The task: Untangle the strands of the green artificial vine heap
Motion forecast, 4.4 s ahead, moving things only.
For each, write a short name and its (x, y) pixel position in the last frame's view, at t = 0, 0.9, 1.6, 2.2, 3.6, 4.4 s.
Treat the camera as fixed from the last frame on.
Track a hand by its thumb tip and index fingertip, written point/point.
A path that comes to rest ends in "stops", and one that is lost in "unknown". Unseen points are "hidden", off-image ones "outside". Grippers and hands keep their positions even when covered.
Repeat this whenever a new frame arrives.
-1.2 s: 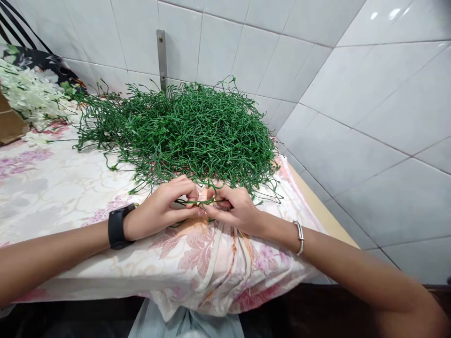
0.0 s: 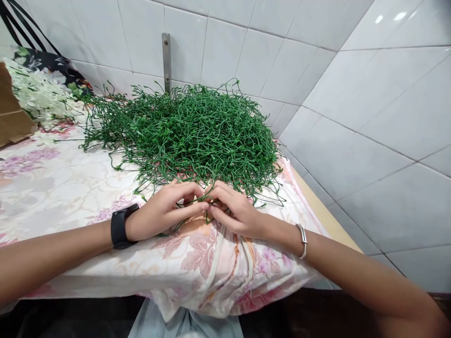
green artificial vine sprig: (200, 199) (203, 223) (205, 225) (187, 187) (192, 200) (194, 202)
short green vine strand: hidden hidden hidden (228, 197) (221, 218) (221, 216)
left hand: (205, 206)/(204, 204) (200, 233)/(190, 235) (201, 236)/(184, 242) (188, 179)/(184, 190) (204, 210)/(211, 199) (200, 210)/(210, 198)
right hand: (213, 206)/(207, 205) (206, 233)/(214, 232) (222, 217)/(245, 227) (240, 176)/(239, 187) (213, 202)/(213, 203) (204, 216)/(208, 201)

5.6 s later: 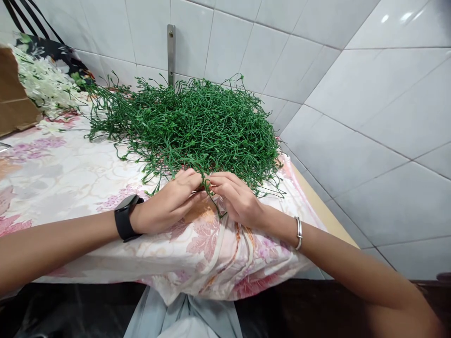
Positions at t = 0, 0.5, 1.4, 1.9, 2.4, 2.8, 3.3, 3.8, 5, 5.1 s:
green artificial vine sprig: (204, 185) (199, 187) (186, 219) (200, 185) (201, 187) (208, 186) (202, 194) (190, 202) (192, 189) (192, 189)
short green vine strand: (220, 209) (221, 210) (223, 209) (225, 209) (225, 215) (224, 216) (221, 216) stops
left hand: (206, 193)/(206, 196) (208, 194)/(212, 191) (209, 223)/(203, 224) (205, 192)/(209, 182) (204, 191)/(209, 181) (206, 195)/(211, 184) (207, 202)/(210, 190) (207, 205)/(205, 203) (202, 197)/(209, 193) (203, 195)/(210, 191)
right hand: (221, 194)/(211, 196) (220, 194)/(208, 192) (213, 229)/(225, 224) (211, 205)/(212, 174) (214, 199)/(213, 186) (215, 201)/(210, 192) (220, 204)/(221, 203) (216, 205)/(222, 209) (216, 197)/(210, 188) (216, 197)/(208, 187)

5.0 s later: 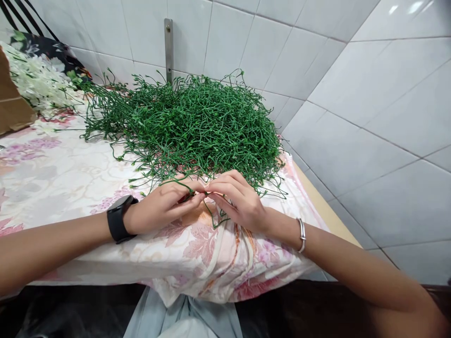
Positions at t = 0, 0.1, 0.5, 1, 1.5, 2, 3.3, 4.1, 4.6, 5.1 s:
green artificial vine sprig: (189, 191) (189, 190) (190, 190) (191, 192) (188, 190) (186, 196) (169, 177) (136, 133) (122, 119) (128, 117)
short green vine strand: (217, 222) (217, 222) (218, 222) (218, 223) (218, 223) (218, 225) (202, 224) (194, 226) hidden hidden
left hand: (199, 199)/(208, 194) (201, 197)/(208, 192) (202, 198)/(207, 196) (201, 201)/(208, 198) (200, 198)/(208, 198) (199, 196)/(204, 198) (192, 177)/(194, 181) (157, 137)/(158, 133) (143, 123)/(144, 119) (145, 125)/(146, 123)
right hand: (214, 198)/(208, 190) (214, 198)/(206, 188) (220, 192)/(207, 189) (217, 195)/(209, 199) (213, 199)/(206, 194) (215, 191)/(208, 185) (230, 167)/(229, 156) (211, 239)/(187, 214) (203, 158)/(181, 160) (191, 172)/(167, 145)

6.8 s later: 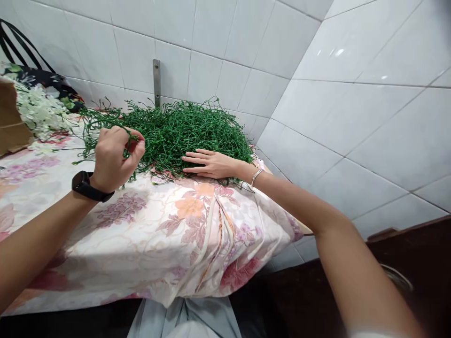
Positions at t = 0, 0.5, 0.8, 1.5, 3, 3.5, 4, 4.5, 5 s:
green artificial vine sprig: (128, 137) (140, 147) (144, 150) (196, 189) hidden (201, 177) (174, 30) (165, 71) (164, 128)
left hand: (143, 143)/(144, 144) (152, 151)/(152, 151) (156, 155)/(156, 154) (195, 178)/(196, 174) (201, 187)/(201, 184) (206, 156)/(206, 156) (191, 43)/(179, 48) (157, 34)/(168, 49) (179, 111)/(181, 121)
right hand: (201, 174)/(186, 170) (223, 196)/(207, 190) (222, 180)/(207, 174) (275, 212)/(270, 203) (173, 218)/(165, 165) (198, 153)/(196, 125) (191, 164)/(187, 143) (190, 111)/(187, 107) (203, 152)/(198, 136)

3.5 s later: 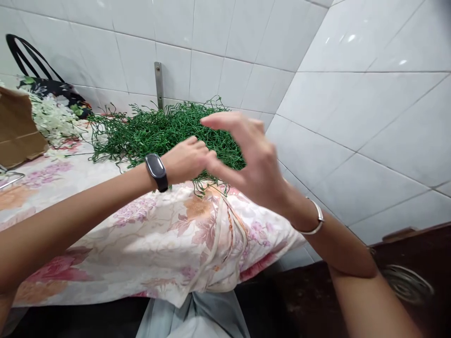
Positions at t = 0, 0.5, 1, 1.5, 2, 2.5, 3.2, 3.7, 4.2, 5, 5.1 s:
green artificial vine sprig: (204, 178) (172, 35) (165, 75) (166, 132) (124, 192) (182, 158) (186, 169) (188, 172) (193, 174) (178, 169) (176, 165)
left hand: (208, 157)/(209, 157) (189, 47)/(178, 52) (156, 39)/(167, 53) (180, 114)/(183, 123) (193, 182)/(199, 170) (180, 161)/(183, 149) (187, 168)/(183, 168) (190, 171)/(190, 166) (196, 179)/(195, 165) (184, 157)/(187, 164) (181, 154)/(187, 161)
right hand: (200, 157)/(197, 128) (194, 166)/(190, 145) (191, 112)/(189, 109) (206, 153)/(201, 137) (201, 188)/(203, 177) (222, 162)/(218, 159) (227, 159)/(228, 154) (213, 174)/(213, 174) (219, 168)/(217, 169) (224, 163)/(224, 144) (221, 166)/(220, 146)

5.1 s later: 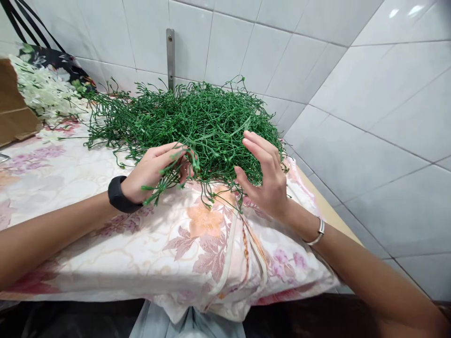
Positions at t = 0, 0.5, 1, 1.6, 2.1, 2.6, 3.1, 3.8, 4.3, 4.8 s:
green artificial vine sprig: (180, 164) (130, 115) (129, 106) (169, 135) (147, 74) (173, 122) (170, 172) (189, 185) (190, 190) (188, 195)
left hand: (187, 150)/(195, 159) (131, 98)/(160, 98) (129, 85)/(165, 69) (153, 99)/(190, 99) unknown
right hand: (240, 170)/(243, 142) (233, 177)/(233, 152) (224, 179)/(221, 144) (200, 130)/(199, 133) (257, 73)/(238, 73) (208, 104)/(191, 99) (201, 152)/(190, 127) (208, 185)/(204, 177) (212, 186)/(206, 180) (207, 185)/(202, 180)

